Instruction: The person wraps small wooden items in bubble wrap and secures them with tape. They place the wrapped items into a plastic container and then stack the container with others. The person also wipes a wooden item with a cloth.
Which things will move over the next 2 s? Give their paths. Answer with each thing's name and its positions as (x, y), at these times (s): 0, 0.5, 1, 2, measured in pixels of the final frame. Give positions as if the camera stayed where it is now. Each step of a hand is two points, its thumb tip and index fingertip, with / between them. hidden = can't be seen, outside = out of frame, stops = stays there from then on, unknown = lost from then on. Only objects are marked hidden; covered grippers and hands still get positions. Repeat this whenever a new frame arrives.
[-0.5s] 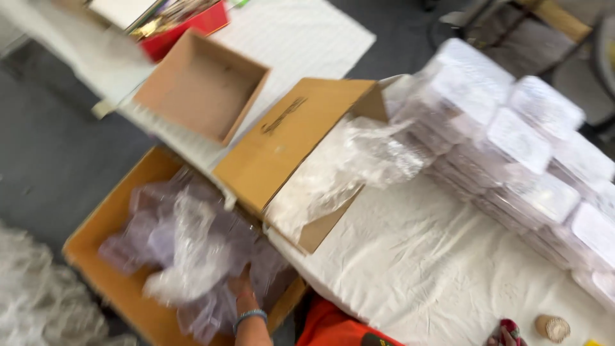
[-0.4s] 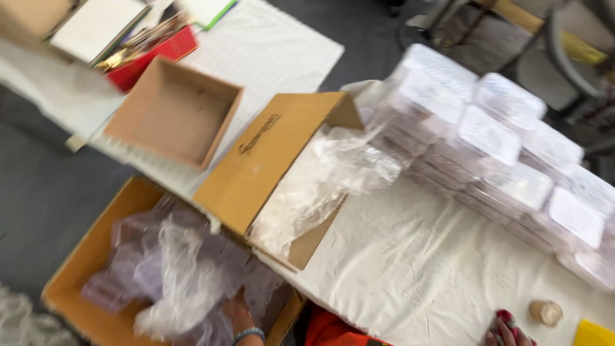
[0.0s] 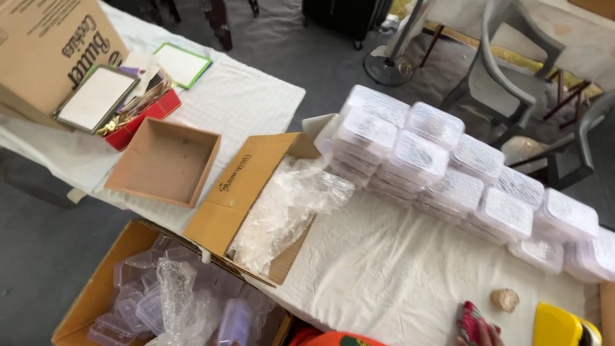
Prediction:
clear plastic container with hinged lid: (235, 322) (411, 257) (438, 284) (412, 247)
left hand: (236, 322)/(217, 322) (398, 247)/(395, 237) (441, 265)/(417, 237) (395, 247)/(395, 240)
right hand: (459, 324)/(474, 310) (442, 305)/(471, 277) (450, 294)/(446, 275) (433, 281)/(417, 275)

